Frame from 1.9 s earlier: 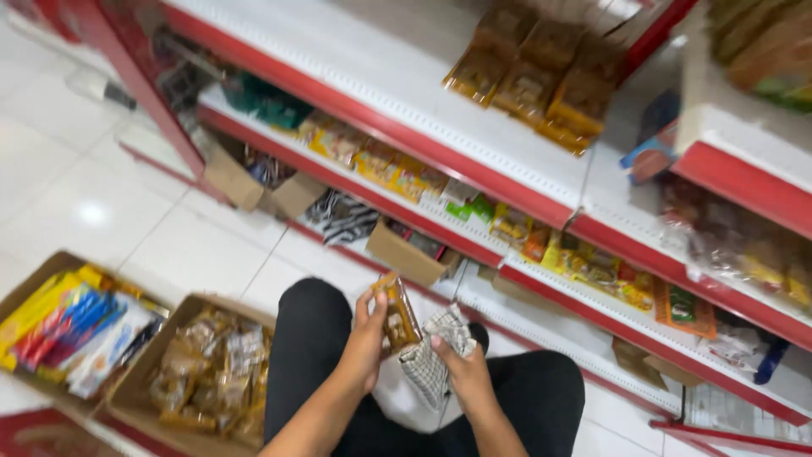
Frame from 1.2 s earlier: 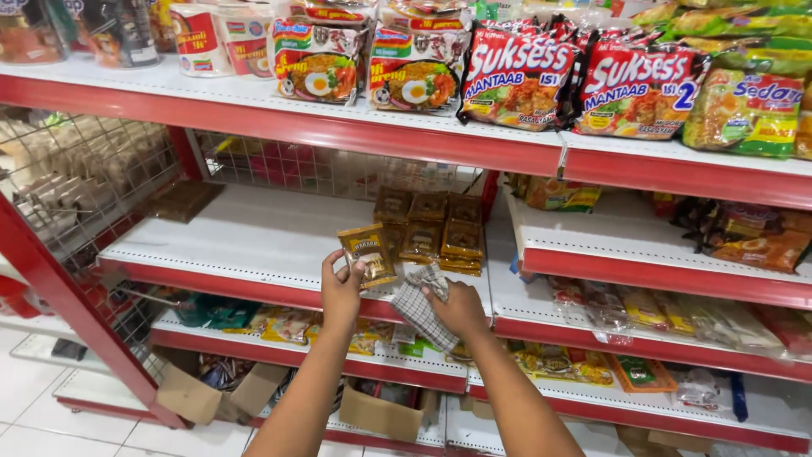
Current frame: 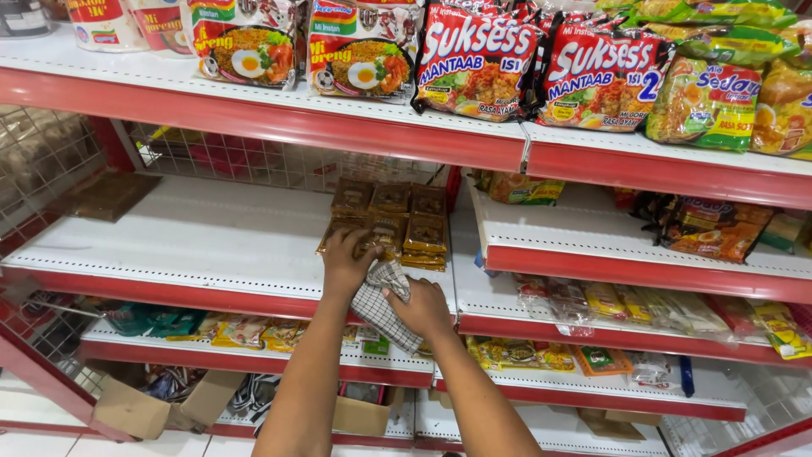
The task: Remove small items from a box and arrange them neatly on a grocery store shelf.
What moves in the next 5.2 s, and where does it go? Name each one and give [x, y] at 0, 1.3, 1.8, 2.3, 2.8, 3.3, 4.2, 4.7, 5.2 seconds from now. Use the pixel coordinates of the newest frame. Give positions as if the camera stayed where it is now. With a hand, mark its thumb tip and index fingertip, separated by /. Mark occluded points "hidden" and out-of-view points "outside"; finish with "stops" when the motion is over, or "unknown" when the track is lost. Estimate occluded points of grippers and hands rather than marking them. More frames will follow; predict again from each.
checkered cloth: [384, 302] [379, 303] [342, 362] outside outside outside outside outside outside
left hand: [378, 248]/[364, 231] [354, 274]/[353, 264] [329, 393]/[297, 358] outside outside outside outside outside outside
right hand: [384, 290]/[393, 288] [376, 291]/[388, 289] [343, 358]/[345, 349] outside outside outside outside outside outside

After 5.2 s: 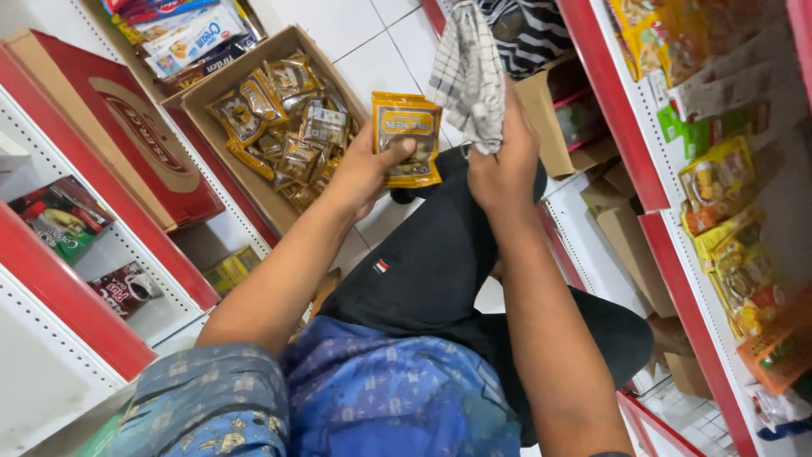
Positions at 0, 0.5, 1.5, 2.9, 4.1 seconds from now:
checkered cloth: [468, 74] [479, 264] [546, 312] outside outside
gold-brown coffee packet: [407, 138] [470, 180] [521, 213] outside outside
left hand: [414, 149]/[410, 117] [457, 154]/[488, 165] [573, 212]/[558, 197] outside outside
right hand: [474, 121]/[486, 69] [490, 287]/[489, 248] [557, 298]/[561, 275] outside outside

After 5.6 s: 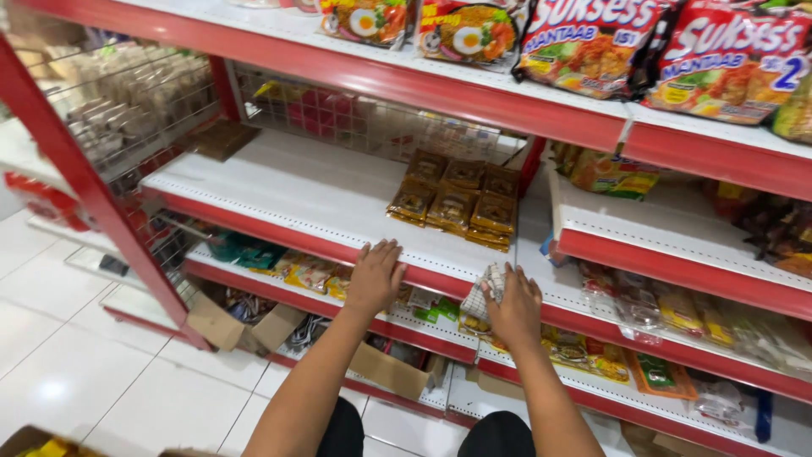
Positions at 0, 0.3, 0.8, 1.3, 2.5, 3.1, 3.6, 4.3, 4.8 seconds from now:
checkered cloth: [485, 292] [447, 310] [205, 442] outside outside [204, 447] [415, 448] outside [443, 414]
gold-brown coffee packet: hidden hidden hidden outside outside outside [339, 428] [357, 420] [412, 397]
left hand: [398, 265]/[395, 253] [304, 382]/[304, 366] outside outside outside [198, 456]/[239, 428] [308, 410]/[339, 410] [344, 409]/[362, 401] [388, 406]/[406, 394]
right hand: [481, 283]/[506, 265] [436, 323]/[462, 303] [219, 445]/[215, 415] outside outside [249, 456]/[208, 417] [420, 443]/[415, 432] outside/[384, 452] [427, 407]/[426, 392]

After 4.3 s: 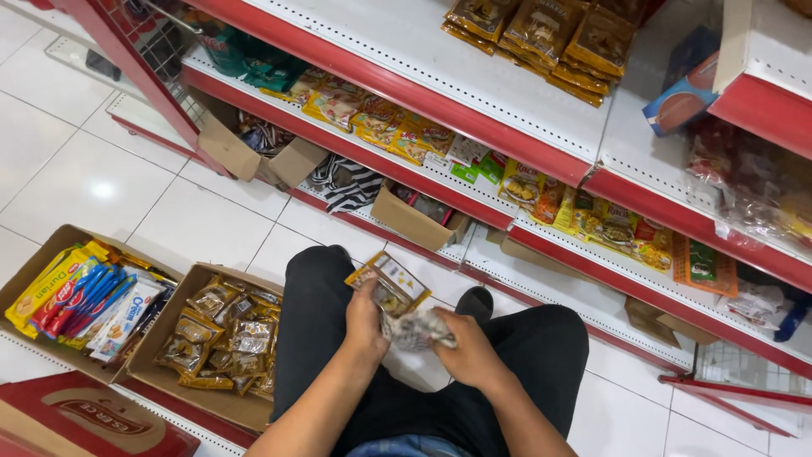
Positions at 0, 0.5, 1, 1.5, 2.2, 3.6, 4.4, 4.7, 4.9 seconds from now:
checkered cloth: [416, 331] [489, 295] [515, 170] [521, 121] [504, 116] [501, 107] [490, 102] [476, 108] [430, 143]
gold-brown coffee packet: [388, 284] [449, 276] [458, 136] [471, 45] outside [469, 9] outside stops
left hand: [374, 271]/[393, 263] [430, 283]/[454, 275] [464, 157]/[456, 138] [478, 55]/[465, 35] outside [499, 29]/outside [420, 135]/[406, 98] [277, 275]/[271, 266] [254, 353]/[254, 350]
right hand: [427, 343]/[416, 318] [473, 288]/[470, 268] [508, 178]/[503, 154] [507, 113]/[529, 92] [494, 108]/[522, 97] [491, 100]/[517, 95] [482, 98]/[505, 103] [468, 111]/[499, 111] [423, 155]/[437, 151]

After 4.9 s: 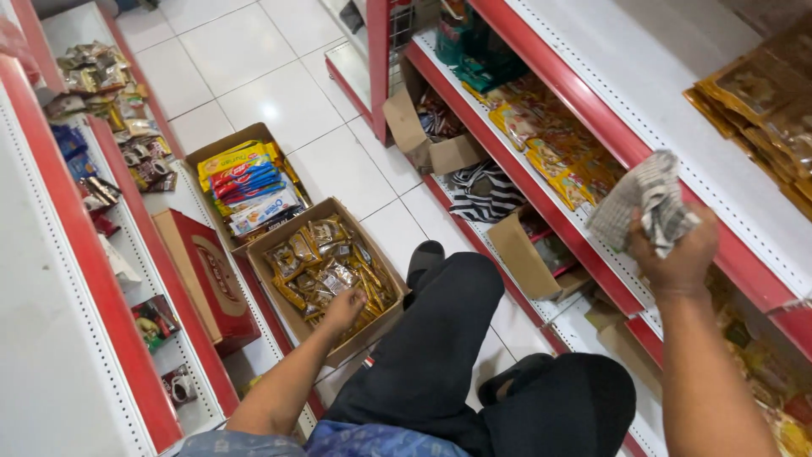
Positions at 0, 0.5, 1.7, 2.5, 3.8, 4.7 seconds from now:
checkered cloth: [644, 203] [371, 249] [349, 275] [387, 233] [516, 316] [596, 346]
gold-brown coffee packet: hidden hidden hidden [349, 275] hidden [481, 292]
left hand: [366, 297]/[365, 295] [358, 336]/[353, 335] [344, 336]/[342, 328] [338, 265]/[351, 262] [501, 286]/[537, 300] [474, 269]/[482, 270]
right hand: [632, 210]/[646, 214] [365, 249]/[382, 246] [345, 277]/[362, 278] [391, 237]/[395, 218] [511, 343]/[506, 305] [608, 345]/[614, 332]

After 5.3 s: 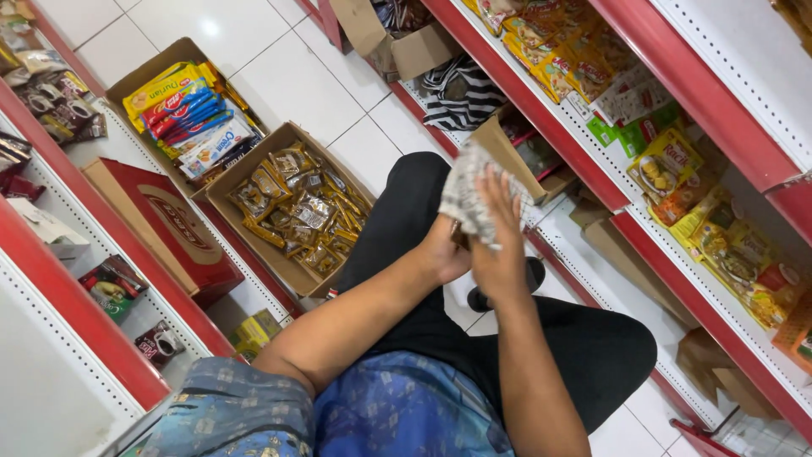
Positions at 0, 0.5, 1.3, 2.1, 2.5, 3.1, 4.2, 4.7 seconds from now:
checkered cloth: [480, 193] [499, 278] outside outside outside outside outside [665, 256]
gold-brown coffee packet: [457, 231] [496, 208] [793, 127] outside [811, 122] [809, 124] outside outside
left hand: [448, 179]/[500, 184] [501, 195]/[493, 167] [807, 145]/outside outside outside outside outside [593, 247]/[588, 220]
right hand: [480, 219]/[489, 176] [508, 261]/[506, 249] outside outside outside outside outside [694, 256]/[682, 248]

